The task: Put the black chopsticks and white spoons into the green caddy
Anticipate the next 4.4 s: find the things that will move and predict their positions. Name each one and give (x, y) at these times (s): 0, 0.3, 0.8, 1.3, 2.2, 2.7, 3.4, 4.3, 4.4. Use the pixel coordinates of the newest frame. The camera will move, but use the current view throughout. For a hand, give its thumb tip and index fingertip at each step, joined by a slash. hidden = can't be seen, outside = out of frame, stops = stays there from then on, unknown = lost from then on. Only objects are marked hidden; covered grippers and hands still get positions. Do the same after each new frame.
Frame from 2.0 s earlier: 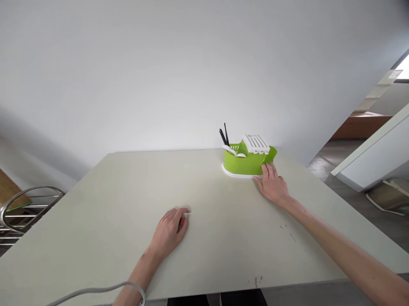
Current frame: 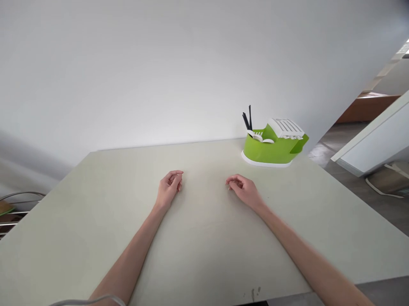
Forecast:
green utensil caddy: (273, 146) (273, 146) (273, 146) (273, 146) (273, 146) (273, 146) (263, 149) (264, 166) (267, 167)
left hand: (183, 175)/(184, 175) (186, 179)/(187, 180) (187, 180)/(189, 181) (188, 181)/(189, 181) (187, 181)/(189, 182) (187, 180)/(189, 182) (188, 181)/(191, 182) (208, 163)/(207, 166) (204, 160)/(205, 164)
right hand: (231, 183)/(228, 184) (230, 185)/(226, 188) (229, 186)/(226, 189) (229, 185)/(226, 188) (229, 184)/(226, 187) (257, 171)/(265, 161) (270, 167)/(276, 154) (269, 194)/(277, 167) (278, 197)/(286, 169)

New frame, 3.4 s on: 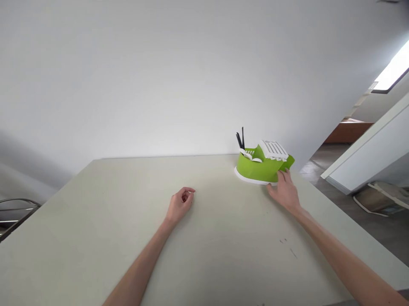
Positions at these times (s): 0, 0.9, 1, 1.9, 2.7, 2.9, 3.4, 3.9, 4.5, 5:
green utensil caddy: (263, 166) (266, 182) (269, 182) stops
bunch of white spoons: (250, 156) (250, 156) (250, 156) (250, 156) (250, 156) (250, 156) (250, 156) (250, 156) (250, 156) (255, 179)
bunch of black chopsticks: (241, 140) (241, 140) (241, 140) (273, 149) (213, 239) (186, 257) (174, 260) (304, 293) stops
left hand: (194, 193)/(195, 194) (214, 176)/(211, 179) (211, 174)/(209, 177) (239, 129)/(239, 139) (183, 166)/(178, 177) (178, 183)/(174, 192) (170, 197)/(167, 190) (161, 190)/(167, 192) (261, 189)/(255, 174) (265, 184)/(251, 177)
right hand: (269, 183)/(274, 170) (271, 208)/(277, 183) (278, 211)/(285, 185) (308, 229)/(300, 217) (309, 233)/(299, 221) (308, 233)/(298, 222) (309, 234)/(299, 223) (310, 236)/(299, 225) stops

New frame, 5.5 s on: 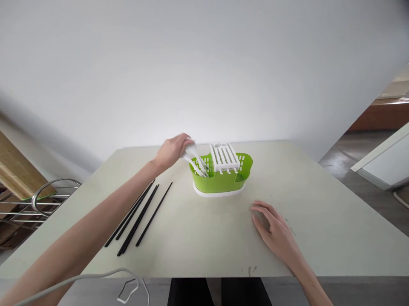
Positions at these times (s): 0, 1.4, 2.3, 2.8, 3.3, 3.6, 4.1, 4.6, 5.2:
green utensil caddy: (221, 173) (221, 173) (223, 176) (201, 162) (168, 159) stops
bunch of white spoons: (195, 159) (175, 204) (175, 204) (175, 204) (175, 204) (175, 204) (175, 204) (175, 204) (177, 197)
left hand: (192, 140)/(191, 143) (182, 182)/(178, 187) (243, 172)/(241, 155) (204, 154)/(205, 142) (167, 150)/(167, 140) (194, 207)/(199, 203) (207, 234)/(204, 247) (208, 234)/(205, 248) (187, 222)/(182, 201)

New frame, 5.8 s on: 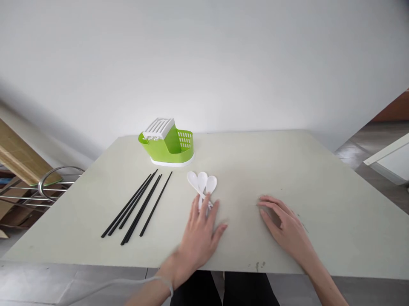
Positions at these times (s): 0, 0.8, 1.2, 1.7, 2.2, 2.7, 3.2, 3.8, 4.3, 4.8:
green utensil caddy: (168, 145) (168, 145) (168, 145) (168, 145) (168, 145) (168, 145) (179, 143) (231, 144) stops
bunch of white spoons: (203, 188) (239, 198) (238, 192) (245, 191) (271, 191) (275, 194) stops
bunch of black chopsticks: (137, 207) (134, 206) (143, 205) (168, 201) (196, 197) (198, 207) stops
left hand: (224, 223)/(219, 201) (161, 203)/(163, 191) (146, 206)/(147, 186) (175, 208)/(176, 188) (209, 207)/(208, 188) (158, 142)/(147, 120) (167, 134)/(167, 124) (236, 140)/(233, 123) (199, 147)/(199, 143) (194, 186)/(194, 178)
right hand: (262, 211)/(257, 205) (260, 212)/(255, 201) (231, 219)/(226, 196) (243, 218)/(234, 200) (273, 217)/(263, 200) (281, 211)/(278, 190) (300, 198)/(296, 190) (298, 199)/(294, 191) (296, 199)/(293, 193) (294, 198)/(292, 196)

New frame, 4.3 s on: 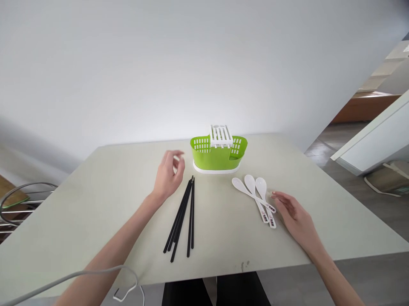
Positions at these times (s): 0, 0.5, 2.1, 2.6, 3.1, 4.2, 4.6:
pair of black chopsticks: hidden hidden (158, 183) (158, 178) (184, 187) (204, 192) (207, 192)
left hand: (184, 158)/(185, 154) (182, 196)/(182, 187) (160, 185)/(158, 188) (141, 165)/(145, 163) (169, 177)/(171, 174) (198, 183)/(200, 183) (205, 188)/(204, 191)
right hand: (276, 201)/(274, 195) (275, 200)/(273, 198) (282, 198)/(277, 195) (259, 207)/(251, 200) (222, 201)/(213, 190) (230, 208)/(229, 223) (236, 211)/(226, 213)

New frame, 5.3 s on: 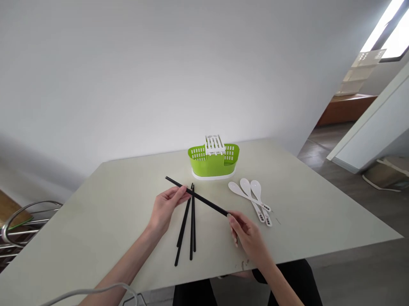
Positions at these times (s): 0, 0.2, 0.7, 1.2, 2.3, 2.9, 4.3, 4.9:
pair of black chopsticks: (197, 196) (170, 165) (189, 143) (187, 142) (193, 146) stops
pair of black chopsticks: (183, 225) (183, 225) (183, 225) (183, 225) (183, 225) (178, 198) (161, 177) (171, 184)
left hand: (185, 186)/(185, 190) (159, 160)/(159, 163) (192, 139)/(187, 144) (187, 137)/(184, 141) (194, 189)/(184, 190) (169, 210)/(171, 213) (169, 183)/(166, 183) (178, 188)/(175, 190)

